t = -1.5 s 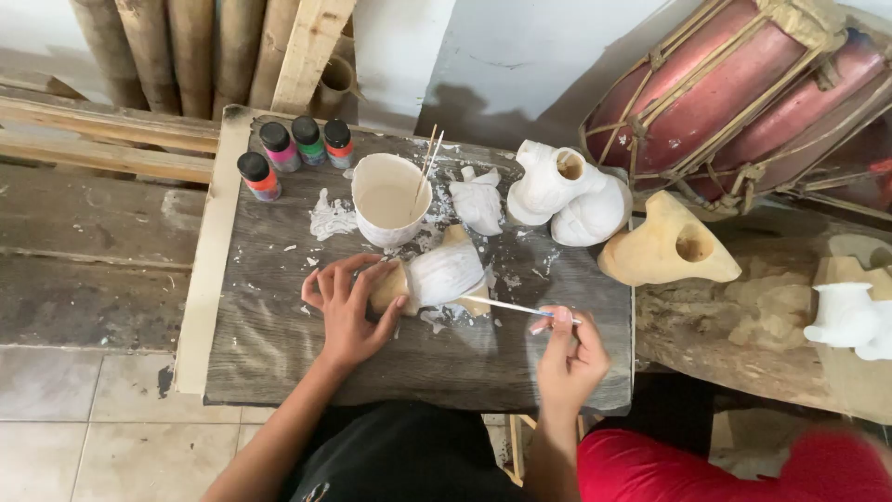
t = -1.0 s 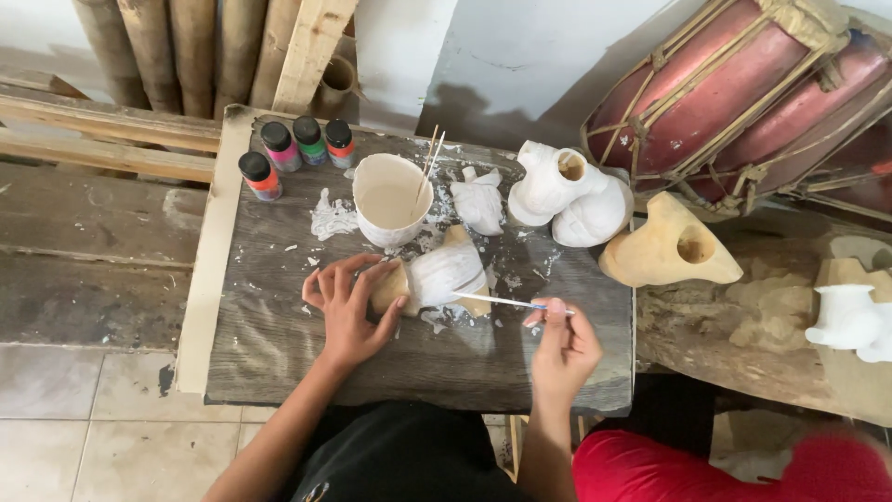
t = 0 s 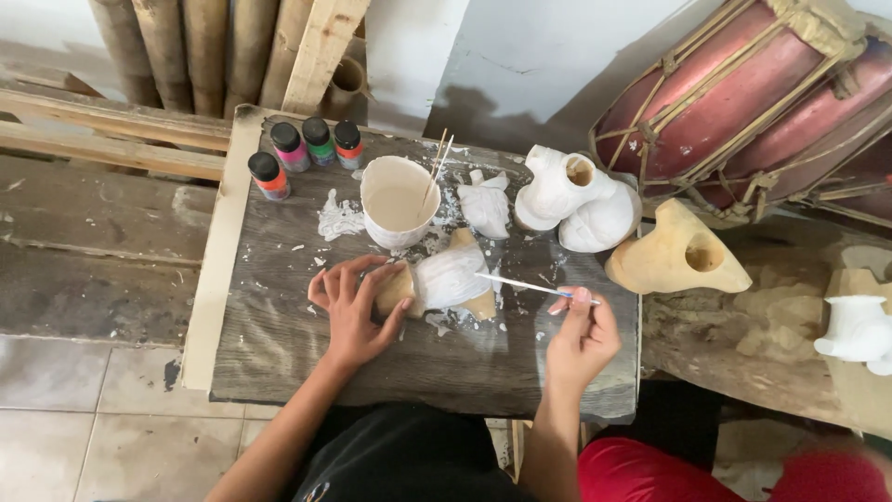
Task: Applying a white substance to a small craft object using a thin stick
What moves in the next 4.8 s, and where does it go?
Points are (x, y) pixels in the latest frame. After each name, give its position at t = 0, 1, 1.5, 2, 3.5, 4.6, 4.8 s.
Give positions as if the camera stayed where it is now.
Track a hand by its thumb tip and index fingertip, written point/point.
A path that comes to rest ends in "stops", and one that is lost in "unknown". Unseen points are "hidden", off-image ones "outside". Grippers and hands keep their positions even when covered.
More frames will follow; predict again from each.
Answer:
thin white brush stick: (535, 287) (517, 280) (532, 276) (487, 296) (539, 295) (555, 304) (544, 309)
right hand: (585, 290)/(561, 291) (566, 281)/(543, 285) (578, 281)/(554, 282) (519, 300)/(502, 299) (577, 308)/(556, 305) (595, 314)/(572, 312) (580, 316)/(558, 317)

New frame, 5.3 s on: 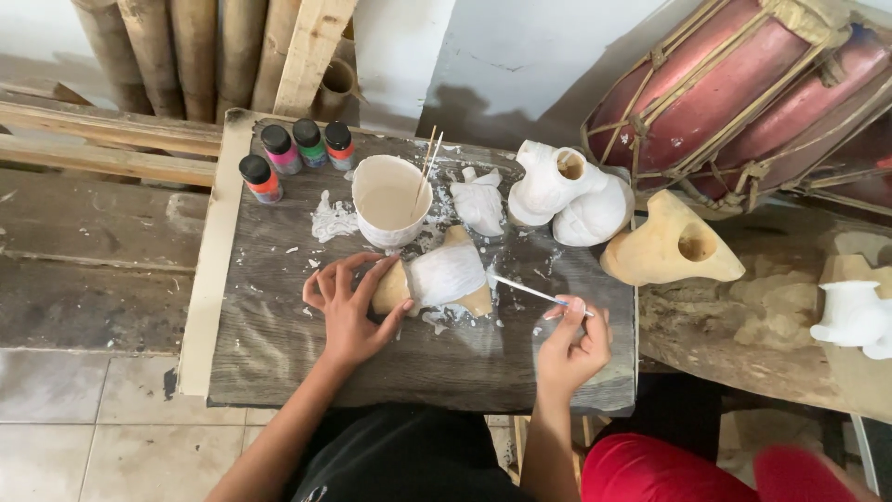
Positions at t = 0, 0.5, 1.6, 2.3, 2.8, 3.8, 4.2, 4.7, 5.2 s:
thin white brush stick: (542, 296) (538, 293) (541, 303) (536, 307) (512, 314) (488, 324) (474, 326) (472, 322) (466, 320)
right hand: (576, 299)/(555, 299) (580, 299)/(556, 301) (579, 304)/(556, 307) (578, 308)/(554, 311) (552, 319)/(530, 325) (524, 329)/(504, 328) (508, 332)/(488, 331) (505, 329)/(488, 328) (501, 327)/(483, 324)

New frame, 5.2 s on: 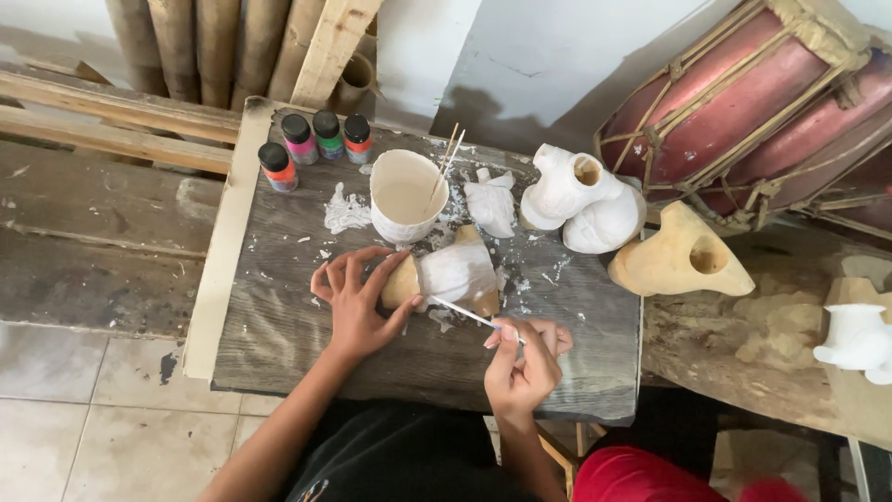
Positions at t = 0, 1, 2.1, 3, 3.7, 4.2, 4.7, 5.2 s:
thin white brush stick: (477, 318) (469, 309) (471, 302) (462, 277) (468, 304) (466, 289) (556, 308) (584, 318)
left hand: (420, 296)/(405, 254) (418, 298)/(406, 256) (415, 294)/(404, 254) (416, 295)/(405, 255) (413, 291)/(403, 253) (412, 292)/(403, 255) (413, 295)/(405, 258) (410, 322)/(408, 274)
right hand: (511, 327)/(493, 323) (503, 308)/(482, 315) (502, 298)/(482, 303) (493, 272)/(474, 280) (503, 305)/(481, 308) (494, 289)/(479, 289) (611, 322)/(583, 322) (642, 333)/(612, 332)

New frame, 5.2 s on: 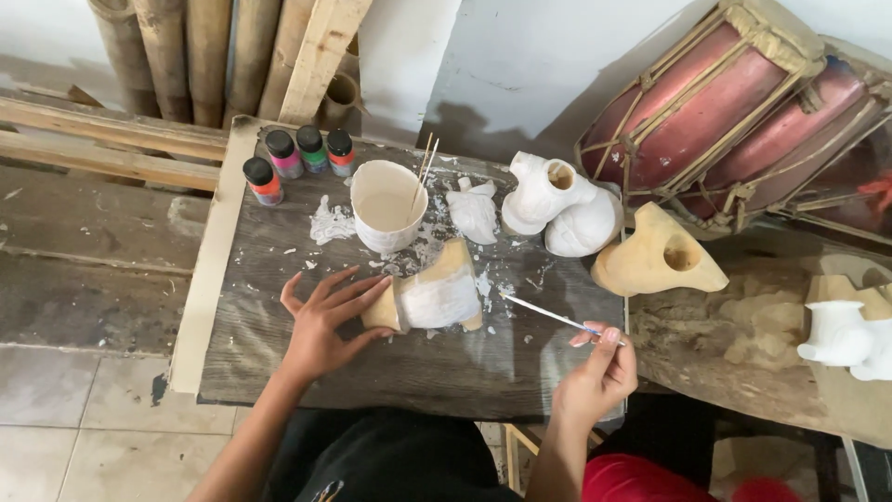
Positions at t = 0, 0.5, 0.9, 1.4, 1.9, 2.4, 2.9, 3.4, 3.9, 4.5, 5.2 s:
thin white brush stick: (562, 319) (527, 254) (412, 197) (391, 198) (373, 198) (427, 193) (531, 279) (526, 303) (541, 307) (525, 318) (545, 307)
partly white-coated tan figurine: (425, 297) (437, 297) (439, 303) (440, 306) (439, 304) stops
left hand: (392, 328)/(388, 282) (400, 330)/(395, 282) (400, 333)/(394, 284) (404, 333)/(400, 291) (401, 335)/(399, 295) (400, 330)/(396, 291) (402, 329)/(395, 289) (402, 329)/(399, 294) stops
right hand: (617, 332)/(589, 332) (580, 267)/(557, 259) (413, 203)/(404, 197) (369, 195)/(371, 202) (367, 193)/(364, 192) (457, 183)/(443, 182) (592, 276)/(567, 276) (574, 304)/(551, 308) (595, 312)/(575, 317) (575, 319)/(554, 326) (600, 305)/(571, 313)

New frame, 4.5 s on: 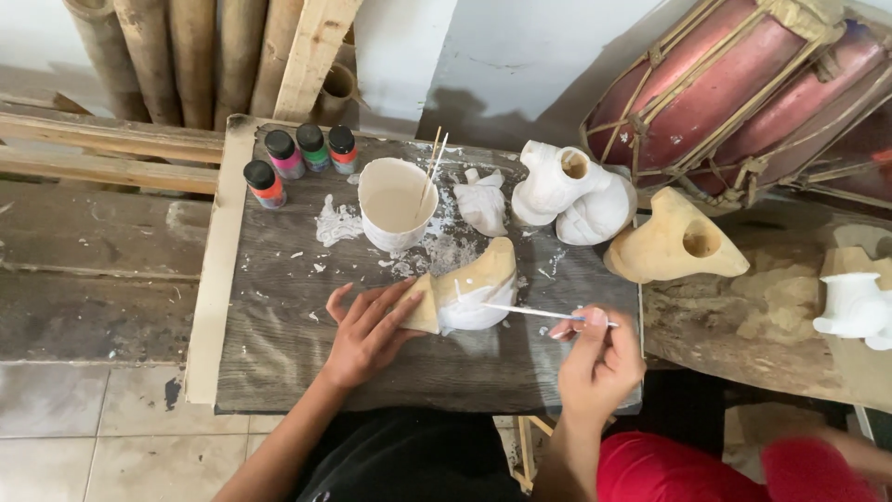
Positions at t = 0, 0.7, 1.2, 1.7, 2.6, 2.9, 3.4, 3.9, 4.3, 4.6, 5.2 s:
thin white brush stick: (548, 314) (567, 302) (543, 291) (516, 294) (509, 297) (524, 306) (503, 314) (505, 300) (491, 298) (497, 310) (531, 300)
right hand: (600, 313)/(578, 321) (625, 297)/(594, 306) (594, 290)/(569, 297) (560, 281)/(537, 296) (553, 289)/(528, 305) (570, 302)/(549, 308) (546, 310)/(529, 317) (546, 291)/(523, 307) (529, 284)/(509, 297) (535, 293)/(513, 310) (580, 296)/(555, 305)

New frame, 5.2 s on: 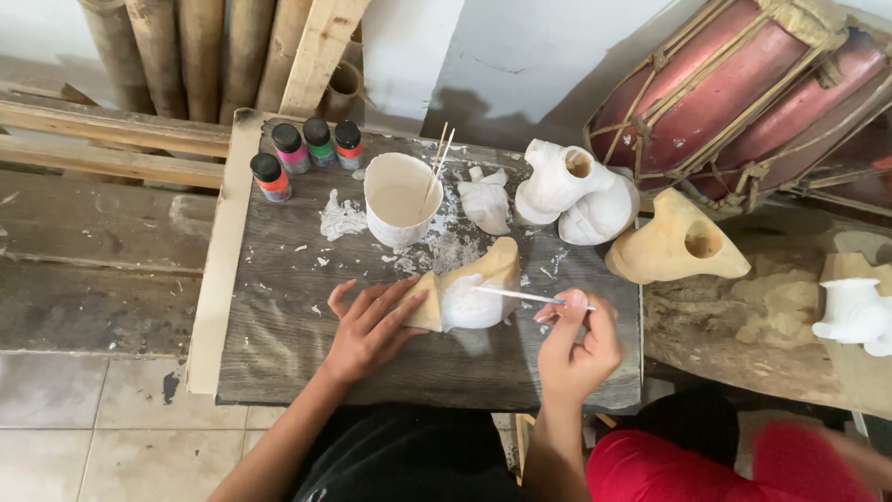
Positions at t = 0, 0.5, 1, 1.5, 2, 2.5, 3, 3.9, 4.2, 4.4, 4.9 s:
thin white brush stick: (534, 297) (550, 312) (522, 316) (538, 323) (566, 303) (557, 289) (573, 289) (575, 291) (574, 290) (589, 282) (589, 288)
right hand: (583, 293)/(558, 302) (598, 313)/(574, 318) (566, 314)/(541, 322) (586, 323)/(560, 332) (619, 302)/(586, 312) (609, 285)/(578, 300) (633, 287)/(600, 295) (637, 282)/(605, 293) (632, 279)/(602, 292) (648, 278)/(614, 290) (646, 285)/(613, 294)

